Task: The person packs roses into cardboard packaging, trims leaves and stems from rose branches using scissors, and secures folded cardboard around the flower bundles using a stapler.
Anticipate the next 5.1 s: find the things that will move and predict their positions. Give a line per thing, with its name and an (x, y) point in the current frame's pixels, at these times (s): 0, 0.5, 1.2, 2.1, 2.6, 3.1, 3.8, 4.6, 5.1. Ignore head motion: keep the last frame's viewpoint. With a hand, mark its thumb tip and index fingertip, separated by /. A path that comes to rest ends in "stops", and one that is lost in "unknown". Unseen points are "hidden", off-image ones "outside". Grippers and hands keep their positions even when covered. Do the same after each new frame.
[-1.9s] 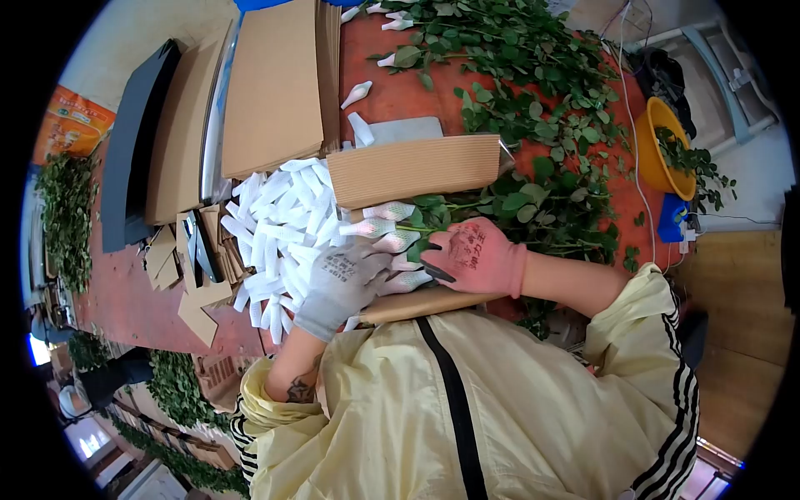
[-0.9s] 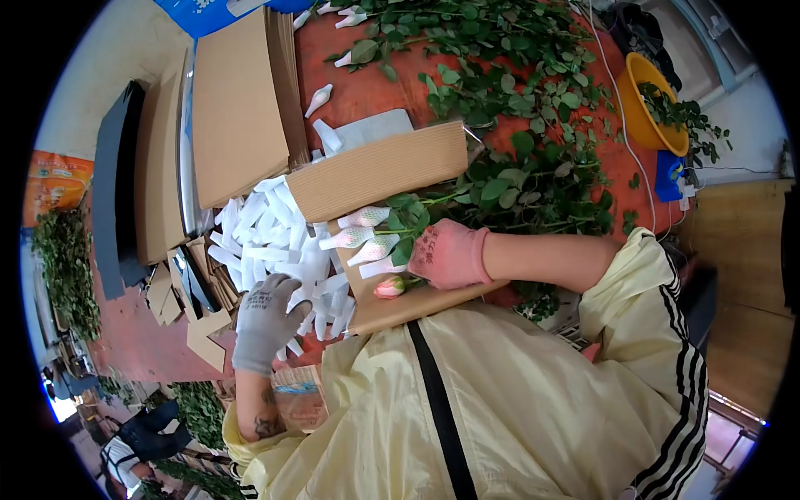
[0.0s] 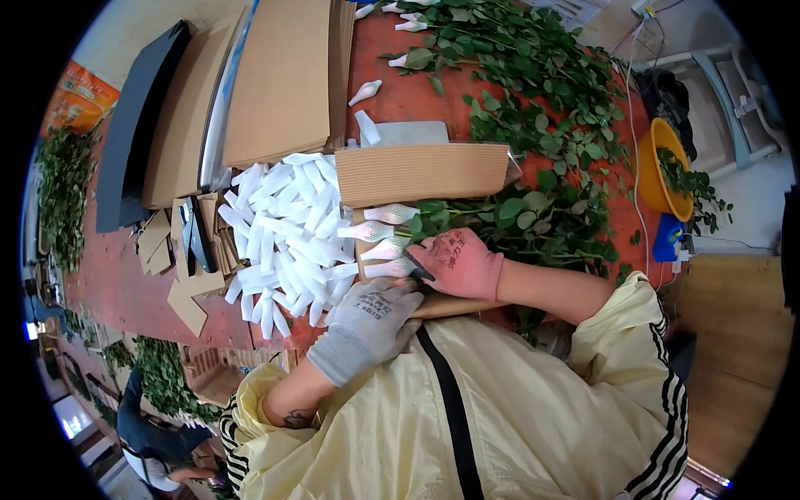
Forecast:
white foam net sleeve: (384, 250) (384, 250) (384, 250) (384, 250) (384, 250) (384, 250) (384, 250) (392, 254) (411, 250)
white foam net sleeve: (368, 231) (368, 231) (368, 231) (368, 231) (368, 231) (368, 231) (377, 229) (396, 233) (396, 233)
pink rose with leafy stem: (401, 244) (401, 244) (401, 244) (401, 244) (401, 244) (401, 244) (401, 244) (411, 251) (430, 248)
pink rose with leafy stem: (386, 230) (386, 230) (386, 230) (386, 230) (386, 230) (396, 229) (397, 230) (416, 229) (416, 229)
left hand: (415, 324)/(417, 295) (383, 274)/(382, 254) (332, 277)/(325, 243) (428, 325)/(411, 277) (429, 325)/(411, 281) (430, 324)/(413, 277) (433, 322)/(416, 271) (430, 324)/(412, 279) (431, 324)/(410, 280)
right hand: (428, 278)/(418, 248) (436, 265)/(429, 258) (436, 267)/(432, 260) (437, 269)/(436, 250) (427, 263)/(424, 237) (433, 256)/(437, 236) (429, 246)/(423, 220) (438, 255)/(443, 247) (457, 251)/(457, 244)

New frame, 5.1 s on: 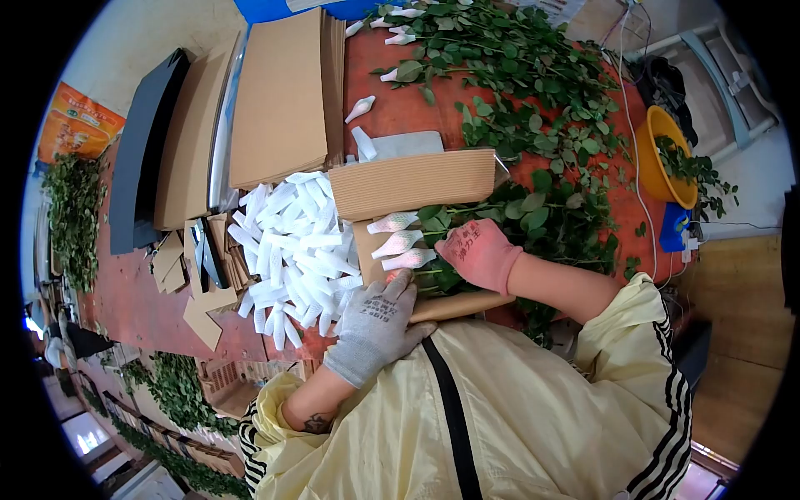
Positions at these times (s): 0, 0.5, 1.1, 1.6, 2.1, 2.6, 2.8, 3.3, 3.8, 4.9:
white foam net sleeve: (409, 259) (402, 261) (391, 262) (394, 262) hidden hidden hidden hidden hidden hidden
pink rose with leafy stem: (426, 255) (416, 258) (405, 259) stops
pink rose with leafy stem: (415, 236) (415, 236) (415, 236) (415, 236) (415, 236) (415, 236) (415, 236) (404, 239) (407, 241) (398, 242)
left hand: (430, 328)/(409, 287) (429, 328)/(411, 286) (411, 312)/(406, 282) (373, 272)/(371, 262) (306, 269)/(299, 251) (432, 328)/(412, 286) (435, 327)/(413, 284) (433, 308)/(406, 268) (396, 271)/(389, 245) (311, 255)/(302, 240)
right hand: (454, 257)/(453, 250) (436, 269)/(434, 253) (426, 263)/(417, 249) (428, 259)/(423, 249) (426, 260)/(421, 250) (433, 258)/(422, 250) (438, 261)/(420, 249) (430, 249)/(418, 231) (437, 251)/(419, 237) (436, 243)/(420, 230)

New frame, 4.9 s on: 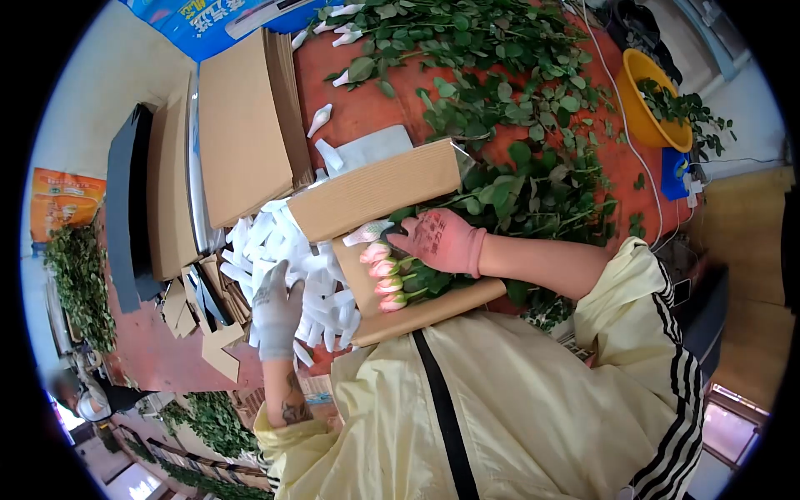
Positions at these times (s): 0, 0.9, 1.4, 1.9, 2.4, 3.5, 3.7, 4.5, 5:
white foam net sleeve: (368, 232) (364, 232) (367, 232) (336, 242) hidden hidden hidden hidden hidden
pink rose with leafy stem: (384, 229) (380, 228) (377, 231) (372, 232) (372, 233) (388, 224) (385, 226) (367, 233) (366, 234)
left hand: (297, 281)/(286, 267) (351, 266)/(347, 251) (346, 240)/(347, 243) (309, 256)/(310, 257) (367, 258)/(356, 255) (347, 273)/(347, 267) (343, 273)/(343, 267) (346, 247)/(349, 246) (338, 250)/(335, 252)
right hand: (415, 245)/(396, 234) (421, 197)/(406, 191) (422, 195)/(394, 195) (398, 224)/(384, 213) (411, 251)/(407, 235) (411, 227)/(394, 215) (409, 229)/(392, 217) (403, 235)/(387, 216) (404, 234)/(389, 217)

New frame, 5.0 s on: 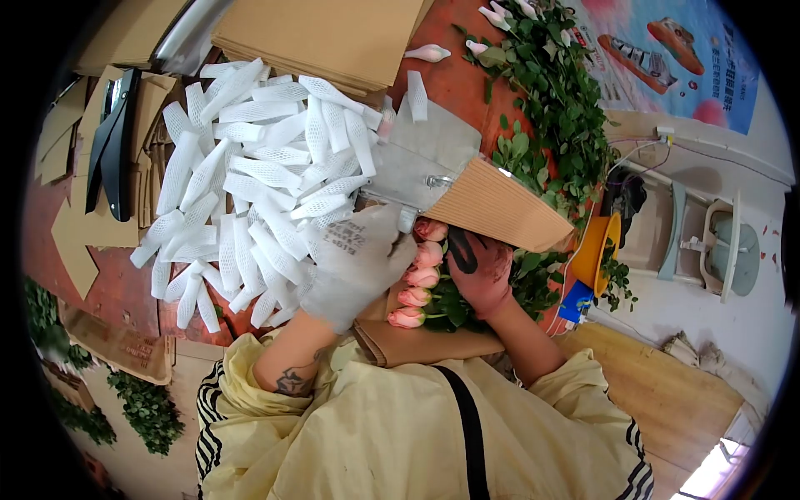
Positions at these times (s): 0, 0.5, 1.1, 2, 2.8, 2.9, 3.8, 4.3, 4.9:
pink rose with leafy stem: (431, 230) (431, 229) (434, 231) (434, 231) (434, 231) (434, 231) (445, 235) (439, 236) (491, 284)
folded corrugated cardboard wrapper: (498, 207) (498, 207) (498, 207) (498, 207) (498, 207) (498, 207) (498, 207) (498, 207) (477, 284)
left hand: (407, 232)/(397, 230) (370, 276)/(367, 258) (390, 317)/(397, 249) (437, 372)/(449, 334) (439, 370)/(449, 322) (436, 368)/(447, 319) (467, 363)/(471, 287) (462, 342)/(450, 276) (388, 406)/(374, 377)
right hand: (449, 250)/(453, 225) (473, 275)/(482, 246) (464, 317)/(466, 287) (446, 313)/(457, 298) (455, 303)/(464, 286) (449, 297)/(458, 282) (463, 278)/(470, 264) (457, 251)/(458, 234) (564, 375)/(584, 357)

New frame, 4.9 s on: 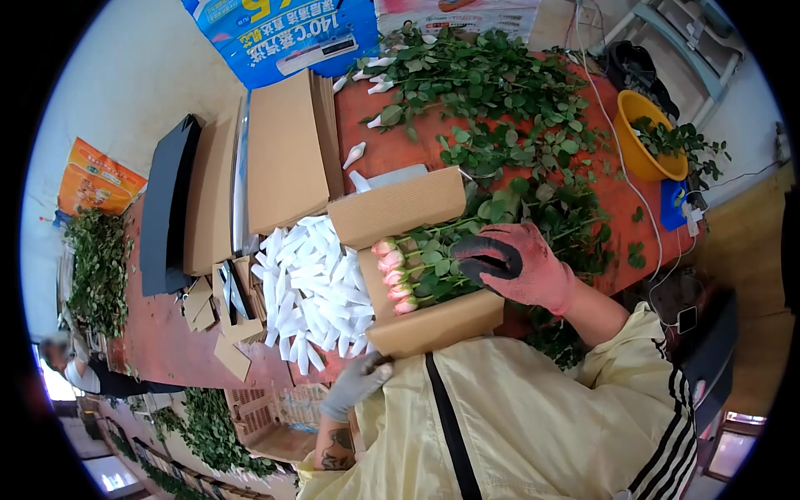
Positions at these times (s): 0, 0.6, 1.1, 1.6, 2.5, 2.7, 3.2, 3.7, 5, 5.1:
folded corrugated cardboard wrapper: (406, 256) (413, 288) (408, 260) (403, 243) (399, 248) (399, 253) (416, 231) (418, 227) (392, 225) (392, 223)
small cardboard rectangle: (231, 357) (231, 357) (231, 357) (231, 357) (203, 376) (283, 291) (391, 261) (385, 256) (399, 270) (399, 270)
left hand: (393, 367)/(396, 355) (356, 347)/(355, 332) (381, 295)/(355, 269) (414, 329)/(401, 308) (218, 389)/(207, 383) (271, 338)/(260, 315) (351, 267)/(348, 273) (361, 252)/(361, 263) (403, 327)/(389, 306) (404, 328)/(390, 304)
right hand: (480, 276)/(465, 247) (444, 310)/(421, 277) (409, 279)/(391, 256) (403, 288)/(390, 262) (395, 293)/(383, 254) (398, 273)/(383, 239) (398, 257)/(394, 232) (398, 250)/(389, 237) (421, 251)/(428, 234) (420, 249)/(428, 233)

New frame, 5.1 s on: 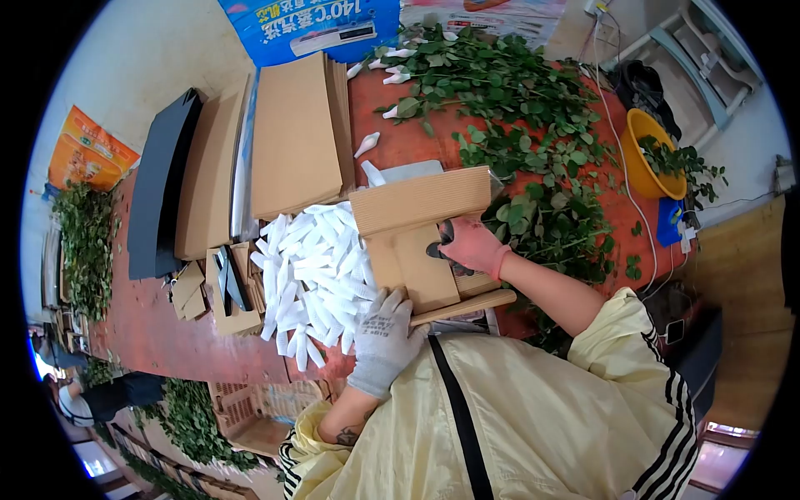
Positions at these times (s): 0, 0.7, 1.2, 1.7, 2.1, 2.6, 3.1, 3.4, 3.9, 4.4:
folded corrugated cardboard wrapper: (422, 219) (424, 219) (425, 215) (427, 210) (437, 213) (429, 203) (434, 202) (455, 200) stops
small cardboard rectangle: (425, 267) (420, 265) (414, 246) (413, 249) (425, 243) (423, 233) (430, 231) (445, 232) stops
bunch of net-sleeved roses: (429, 77) (429, 77) (429, 77) (429, 77) (429, 77) (426, 74) (450, 88) (435, 125) (440, 120) hidden
net-sleeved rose with leafy stem: hidden hidden hidden hidden hidden hidden hidden hidden (449, 97) (473, 75)
left hand: (421, 327)/(407, 303) (430, 323)/(424, 291) (434, 318)/(426, 282) (441, 320)/(428, 280) (443, 315)/(429, 283) (432, 291)/(417, 263) (429, 293)/(428, 278) (437, 308)/(427, 276) (456, 222)/(435, 215) (460, 85)/(454, 97)
right hand: (438, 247)/(447, 231) (430, 250)/(442, 235) (431, 264)/(424, 253) (434, 277)/(422, 254) (452, 114)/(435, 96) (434, 65)/(432, 48) (465, 83)/(461, 76) (455, 122)/(447, 103) (468, 100)/(454, 95) (490, 77)/(486, 63)

